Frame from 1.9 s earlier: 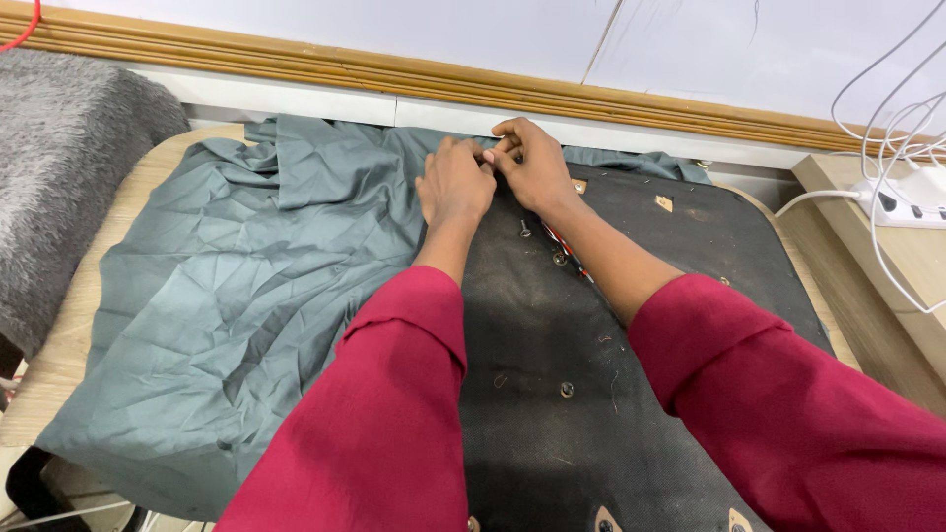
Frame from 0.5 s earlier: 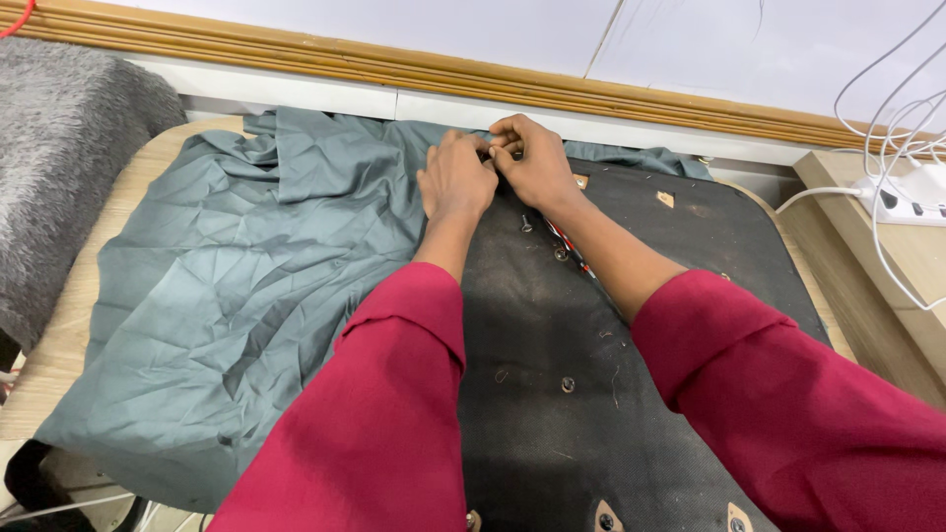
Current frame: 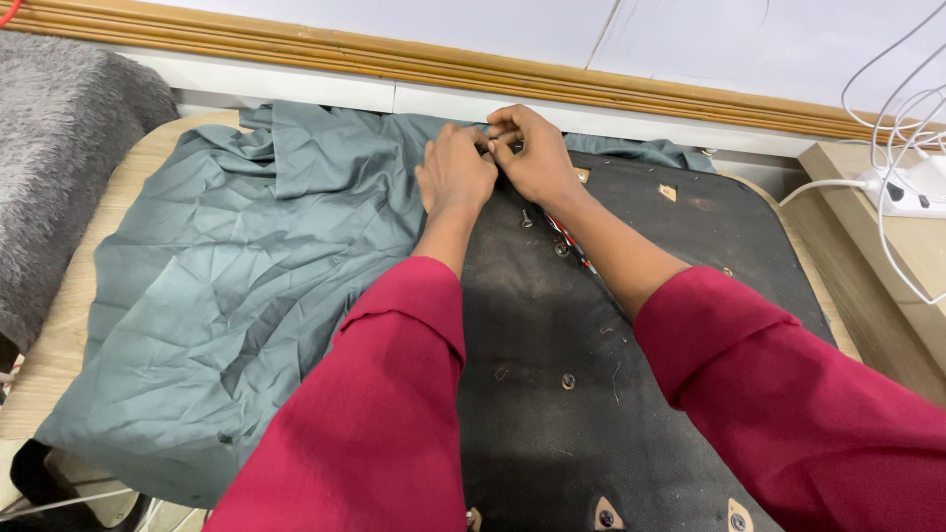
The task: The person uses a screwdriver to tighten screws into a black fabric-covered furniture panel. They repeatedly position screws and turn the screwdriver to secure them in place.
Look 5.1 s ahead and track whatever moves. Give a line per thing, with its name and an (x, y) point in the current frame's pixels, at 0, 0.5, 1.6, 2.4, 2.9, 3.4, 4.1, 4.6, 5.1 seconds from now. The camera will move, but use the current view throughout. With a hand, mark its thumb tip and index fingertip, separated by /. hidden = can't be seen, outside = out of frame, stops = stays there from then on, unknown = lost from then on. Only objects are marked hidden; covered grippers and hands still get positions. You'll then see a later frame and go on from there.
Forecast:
red and black screwdriver: (566, 238) (566, 238) (566, 238) (590, 259) (602, 194) (589, 121) (552, 75) (538, 65) (528, 62)
left hand: (490, 152)/(486, 148) (489, 148)/(481, 145) (492, 152)/(487, 144) (494, 153)/(493, 134) (495, 159)/(497, 127) (498, 144)/(495, 133) stops
right hand: (493, 146)/(494, 121) (491, 145)/(496, 124) (492, 145)/(493, 127) (530, 216)/(536, 184) (585, 137)/(597, 100) (590, 81)/(627, 24) (569, 65)/outside (552, 42)/outside (530, 39)/outside

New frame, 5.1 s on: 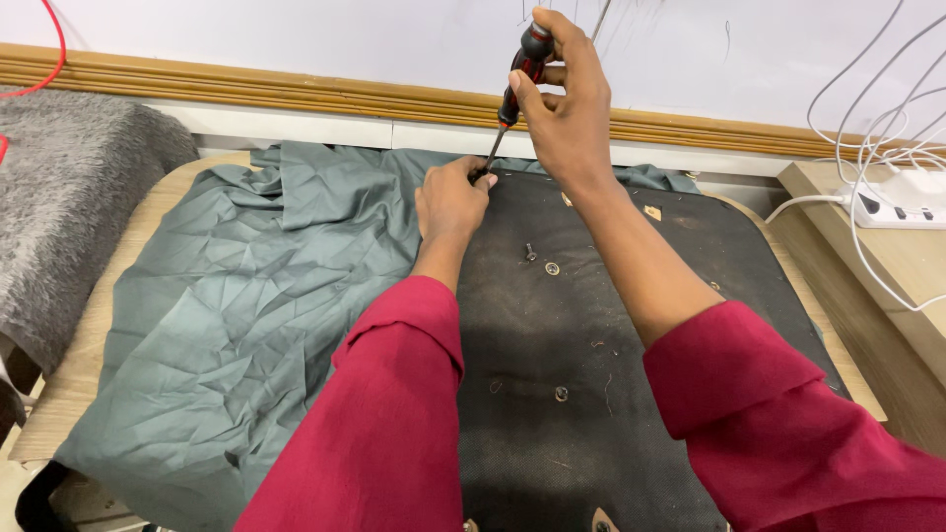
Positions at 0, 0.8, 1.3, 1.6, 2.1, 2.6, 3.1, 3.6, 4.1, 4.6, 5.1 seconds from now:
red and black screwdriver: (513, 99) (508, 97) (519, 101) (526, 102) (523, 102) (524, 101) (509, 114) (608, 151) (596, 205) stops
left hand: (491, 176)/(483, 166) (492, 180)/(481, 165) (493, 183)/(483, 167) (493, 183)/(481, 166) (492, 181)/(483, 167) (491, 181)/(483, 168) (491, 183)/(487, 172) (486, 183)/(488, 180) (479, 184)/(484, 174) (487, 188)/(503, 166) (497, 176)/(484, 170)
right hand: (515, 78)/(538, 12) (506, 91)/(529, 14) (528, 88)/(549, 20) (537, 91)/(564, 28) (530, 87)/(556, 21) (524, 89)/(557, 19) (518, 100)/(538, 27) (632, 138)/(687, 104) (623, 193)/(660, 175) stops

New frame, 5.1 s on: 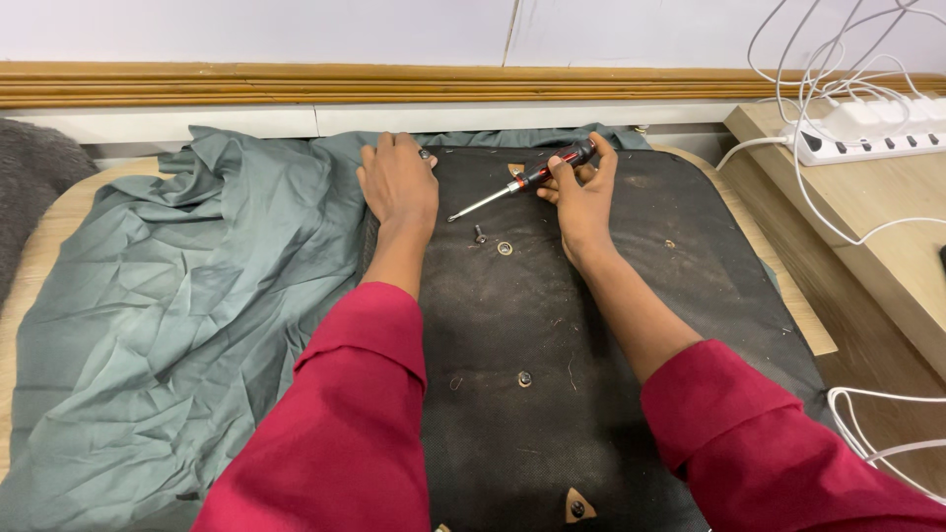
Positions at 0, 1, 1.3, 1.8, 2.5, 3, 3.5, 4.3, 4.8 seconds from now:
red and black screwdriver: (529, 180) (509, 187) (497, 195) (478, 225) stops
left hand: (429, 157)/(414, 152) (431, 166)/(421, 158) (428, 166)/(417, 162) (429, 166)/(416, 166) (421, 167)/(414, 161) (421, 167)/(413, 165) (411, 165)/(409, 157) (406, 162)/(408, 153) (428, 157)/(415, 157)
right hand: (555, 160)/(591, 135) (532, 167)/(567, 144) (529, 167)/(553, 148) (455, 148)/(461, 143) (421, 162)/(413, 150) (423, 159)/(415, 149) (428, 170)/(419, 157) (421, 165)/(423, 152) (426, 162)/(422, 153)

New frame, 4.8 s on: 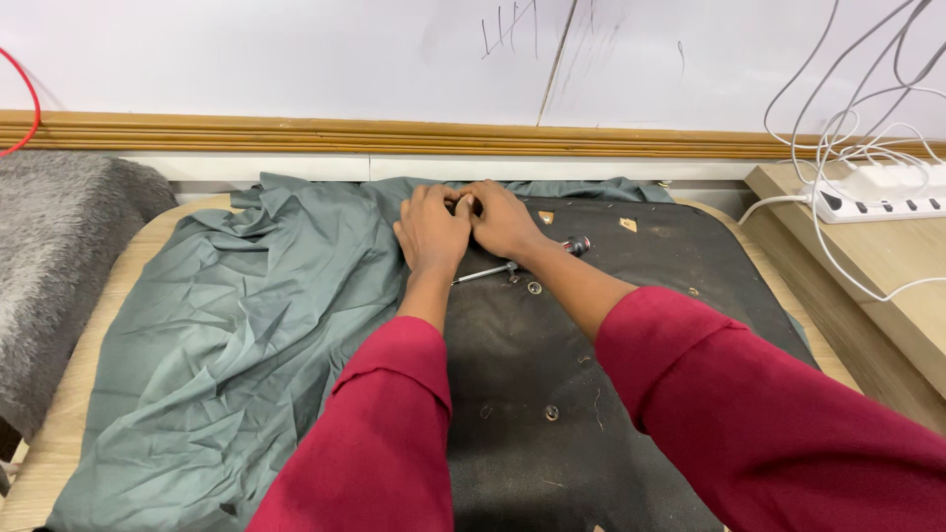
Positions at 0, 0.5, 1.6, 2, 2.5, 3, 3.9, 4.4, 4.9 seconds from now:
left hand: (467, 200)/(455, 199) (454, 202)/(454, 196) (454, 183)/(451, 181) (451, 180)/(446, 182) (454, 181)/(455, 189) (453, 180)/(453, 194) (449, 178)/(451, 179) (450, 174)/(450, 178) (451, 182)/(453, 191)
right hand: (465, 204)/(462, 195) (472, 208)/(468, 199) (482, 203)/(479, 176) (483, 206)/(475, 175) (487, 203)/(479, 174) (479, 202)/(478, 171) (484, 204)/(484, 169) (478, 210)/(479, 167) (479, 213)/(482, 168)

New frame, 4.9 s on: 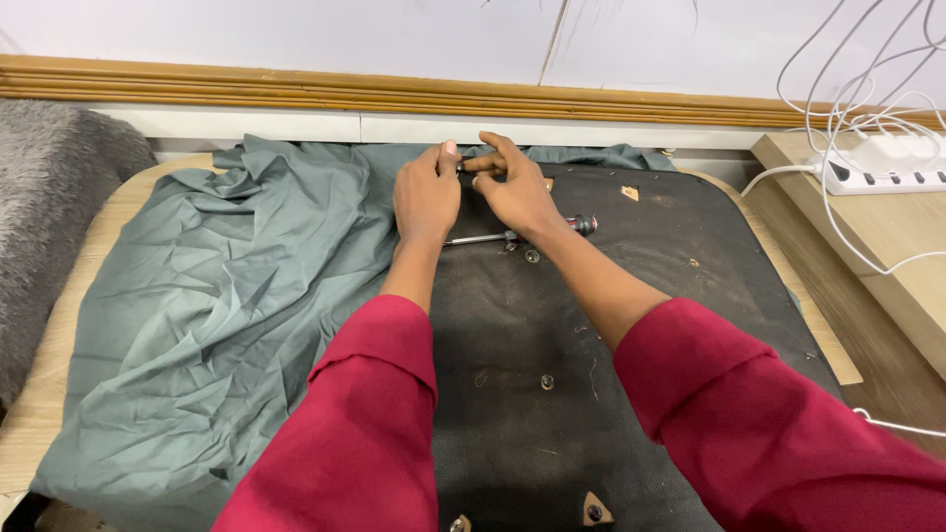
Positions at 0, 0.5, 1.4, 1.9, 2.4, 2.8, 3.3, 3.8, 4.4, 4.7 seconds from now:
left hand: (449, 147)/(451, 158) (447, 140)/(443, 140) (444, 144)/(447, 151) (448, 144)/(448, 143) (445, 140)/(447, 144) (453, 140)/(448, 137) (444, 141)/(444, 146) (445, 145)/(447, 150) (441, 140)/(441, 143) (451, 138)/(446, 135)

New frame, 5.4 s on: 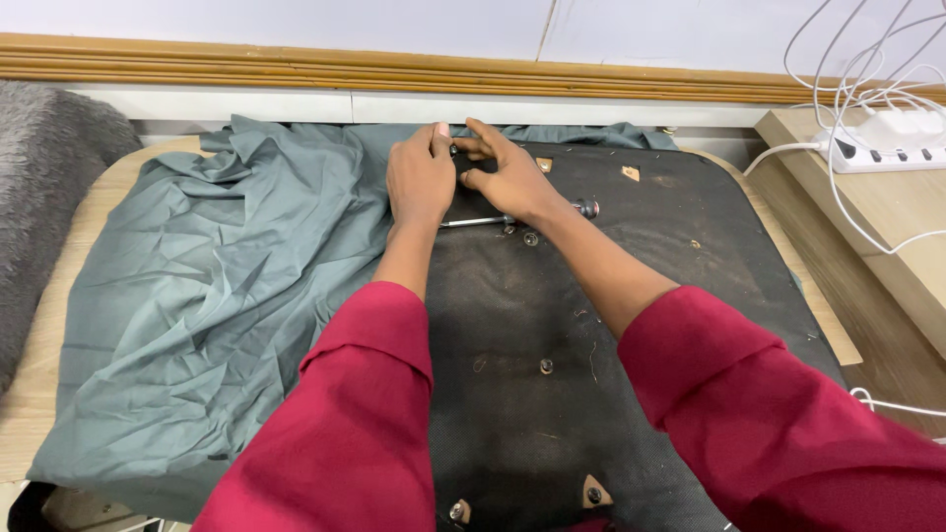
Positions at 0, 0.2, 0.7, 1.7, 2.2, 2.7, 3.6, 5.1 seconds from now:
left hand: (442, 128)/(442, 133) (442, 119)/(434, 110) (441, 130)/(442, 143) (443, 127)/(442, 130) (443, 133)/(443, 142) (448, 128)/(435, 117) (442, 133)/(440, 134) (440, 128)/(440, 135)

